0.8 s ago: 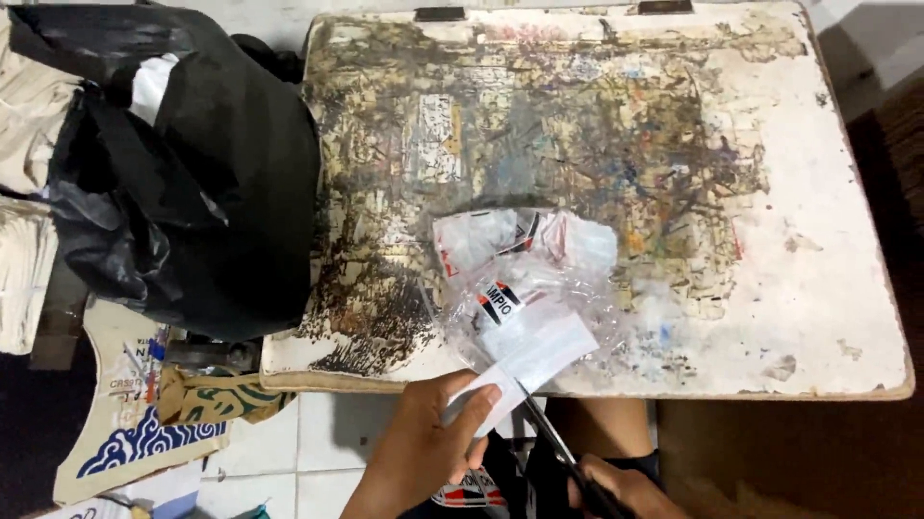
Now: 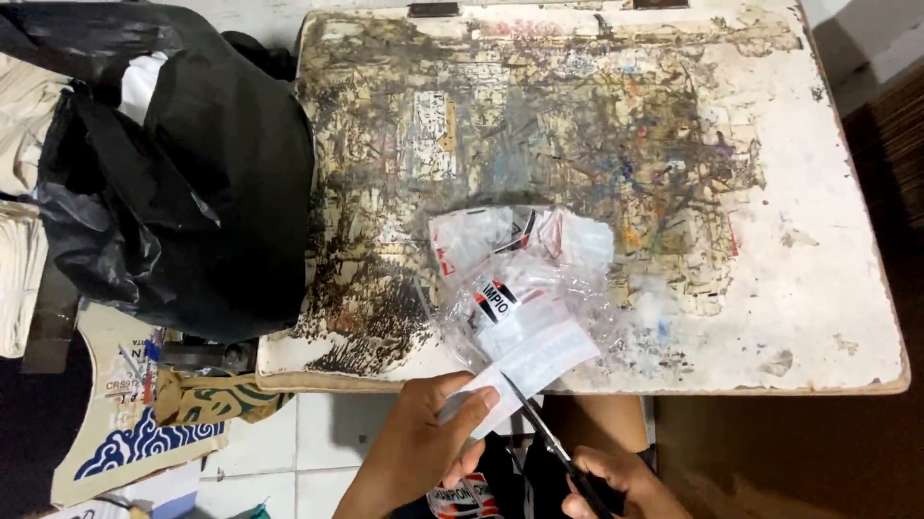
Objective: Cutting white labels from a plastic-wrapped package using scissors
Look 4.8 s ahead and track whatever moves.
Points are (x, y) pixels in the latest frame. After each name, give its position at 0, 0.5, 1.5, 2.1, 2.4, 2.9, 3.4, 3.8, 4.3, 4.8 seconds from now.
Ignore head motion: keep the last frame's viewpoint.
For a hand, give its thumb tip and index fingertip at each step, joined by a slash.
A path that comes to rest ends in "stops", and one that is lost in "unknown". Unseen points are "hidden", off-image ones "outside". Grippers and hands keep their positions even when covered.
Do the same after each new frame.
black scissors: (563, 456) (567, 454) (579, 388) (665, 357) (658, 396) (567, 461) stops
white label strip: (517, 375) (506, 392) (506, 387) (541, 420) (519, 387) (527, 382) (528, 392) (525, 389) (524, 392) (532, 396)
left hand: (496, 394)/(491, 421) (508, 398)/(512, 412) (520, 373)/(527, 402) (518, 435)/(515, 484) (488, 411)/(499, 428) (497, 404)/(502, 426) (502, 411)/(514, 426) (500, 407)/(506, 429) (502, 412)/(505, 433) (512, 413)/(512, 442)
right hand: (562, 500)/(590, 498) (566, 492)/(590, 489) (550, 423)/(560, 427) (616, 379)/(635, 414) (638, 424)/(615, 431) (579, 508)/(577, 512) outside/(575, 508) outside/(576, 508) (571, 516)/(581, 506) (565, 505)/(586, 498)

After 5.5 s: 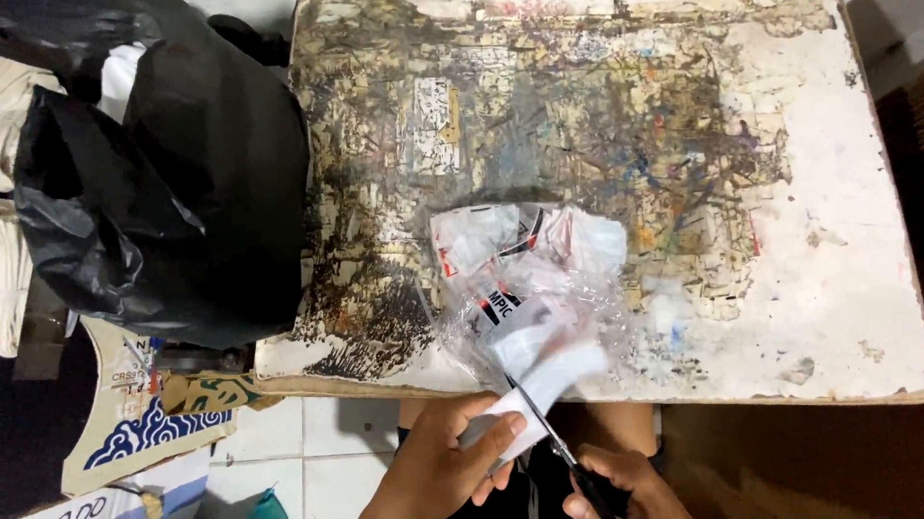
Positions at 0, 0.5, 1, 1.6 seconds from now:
black scissors: (569, 457) (561, 429) (574, 398) (674, 375)
white label strip: (520, 409) (512, 401) (516, 424) (543, 431)
left hand: (523, 418)/(509, 458) (525, 390)/(527, 418) (529, 407)/(532, 433) (519, 451)/(527, 473)
right hand: (566, 499)/(593, 499) (561, 458)/(575, 468) (542, 426)/(550, 445) (622, 395)/(627, 417)

